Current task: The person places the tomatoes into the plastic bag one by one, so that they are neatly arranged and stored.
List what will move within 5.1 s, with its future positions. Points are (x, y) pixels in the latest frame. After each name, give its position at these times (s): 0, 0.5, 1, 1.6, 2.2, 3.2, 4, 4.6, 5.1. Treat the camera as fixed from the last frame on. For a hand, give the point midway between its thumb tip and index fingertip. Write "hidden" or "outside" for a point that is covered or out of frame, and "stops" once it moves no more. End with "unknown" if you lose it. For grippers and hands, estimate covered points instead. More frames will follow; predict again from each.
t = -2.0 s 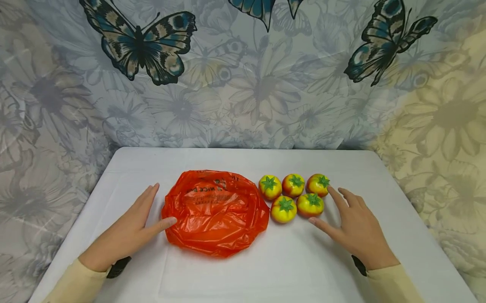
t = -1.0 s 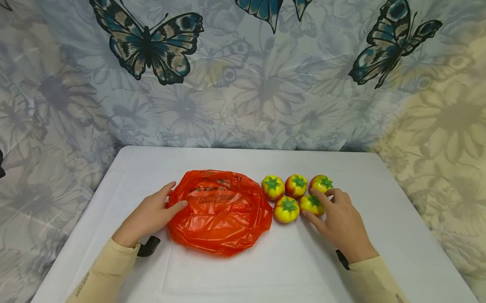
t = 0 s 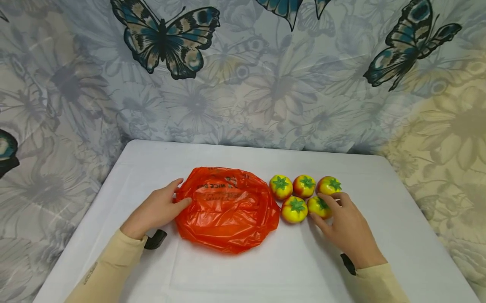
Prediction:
yellow-red tomato: (320, 207) (315, 192) (276, 178) (224, 176) (212, 180) (210, 185) stops
right hand: (323, 206) (318, 192) (279, 177) (225, 176) (213, 179) (210, 185) (210, 183) (264, 191) (297, 204)

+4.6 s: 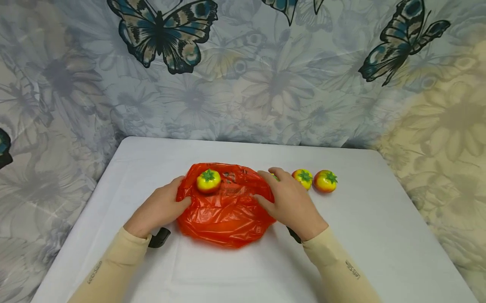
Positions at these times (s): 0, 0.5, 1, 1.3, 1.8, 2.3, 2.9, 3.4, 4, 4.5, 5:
yellow-red tomato: (291, 205) (291, 205) (293, 203) (293, 203) (295, 197) (281, 187) (254, 180) (238, 177) (234, 181) stops
right hand: (263, 186) (295, 199) (295, 204) (296, 204) (298, 198) (283, 188) (255, 181) (238, 178) (235, 179) stops

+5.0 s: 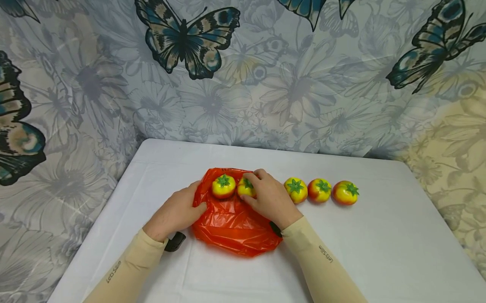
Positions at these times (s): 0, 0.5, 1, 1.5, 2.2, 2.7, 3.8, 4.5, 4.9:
yellow-red tomato: (345, 193) (345, 193) (345, 193) (345, 193) (345, 193) (347, 192) (350, 186) (328, 186) (299, 188)
left hand: (211, 192) (212, 192) (212, 192) (215, 194) (215, 195) (213, 194) (207, 202) stops
right hand: (249, 187) (249, 189) (253, 185) (321, 181) (354, 185) (352, 188) (355, 182) (332, 182) (301, 185)

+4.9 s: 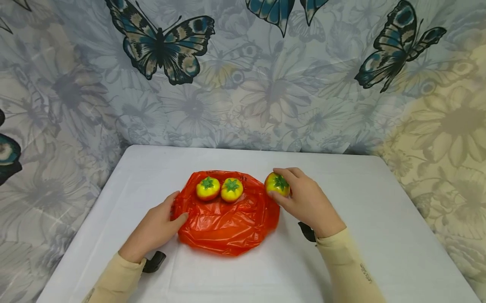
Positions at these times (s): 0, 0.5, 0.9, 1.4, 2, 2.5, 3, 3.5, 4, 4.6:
yellow-red tomato: (278, 185) (232, 196) (210, 206) (199, 215) (199, 219) (204, 219) stops
yellow-red tomato: (300, 187) (300, 187) (300, 187) (300, 187) (300, 187) (300, 187) (300, 187) (300, 187) (302, 187) (308, 180)
right hand: (279, 183) (231, 196) (208, 205) (197, 215) (198, 218) (211, 211) (283, 179) (306, 182) (305, 184) (310, 179)

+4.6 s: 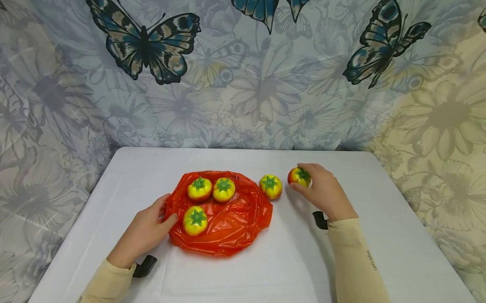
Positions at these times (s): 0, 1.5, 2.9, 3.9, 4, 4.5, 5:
yellow-red tomato: (299, 178) (234, 202) (219, 221) stops
right hand: (301, 176) (232, 204) (218, 225) (230, 208) (239, 199) (271, 181) (273, 182)

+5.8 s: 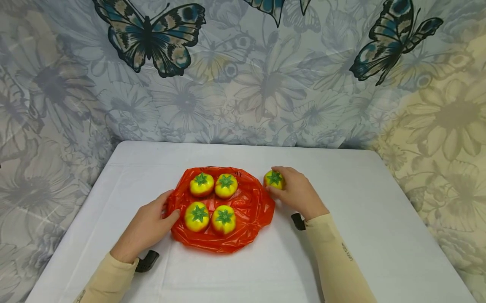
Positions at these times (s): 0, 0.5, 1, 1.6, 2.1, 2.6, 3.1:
yellow-red tomato: (274, 181) (276, 177) (268, 179) (256, 185) (246, 192) (243, 197) (241, 199)
right hand: (277, 179) (278, 176) (270, 178) (256, 185) (246, 194) (243, 198) (241, 200)

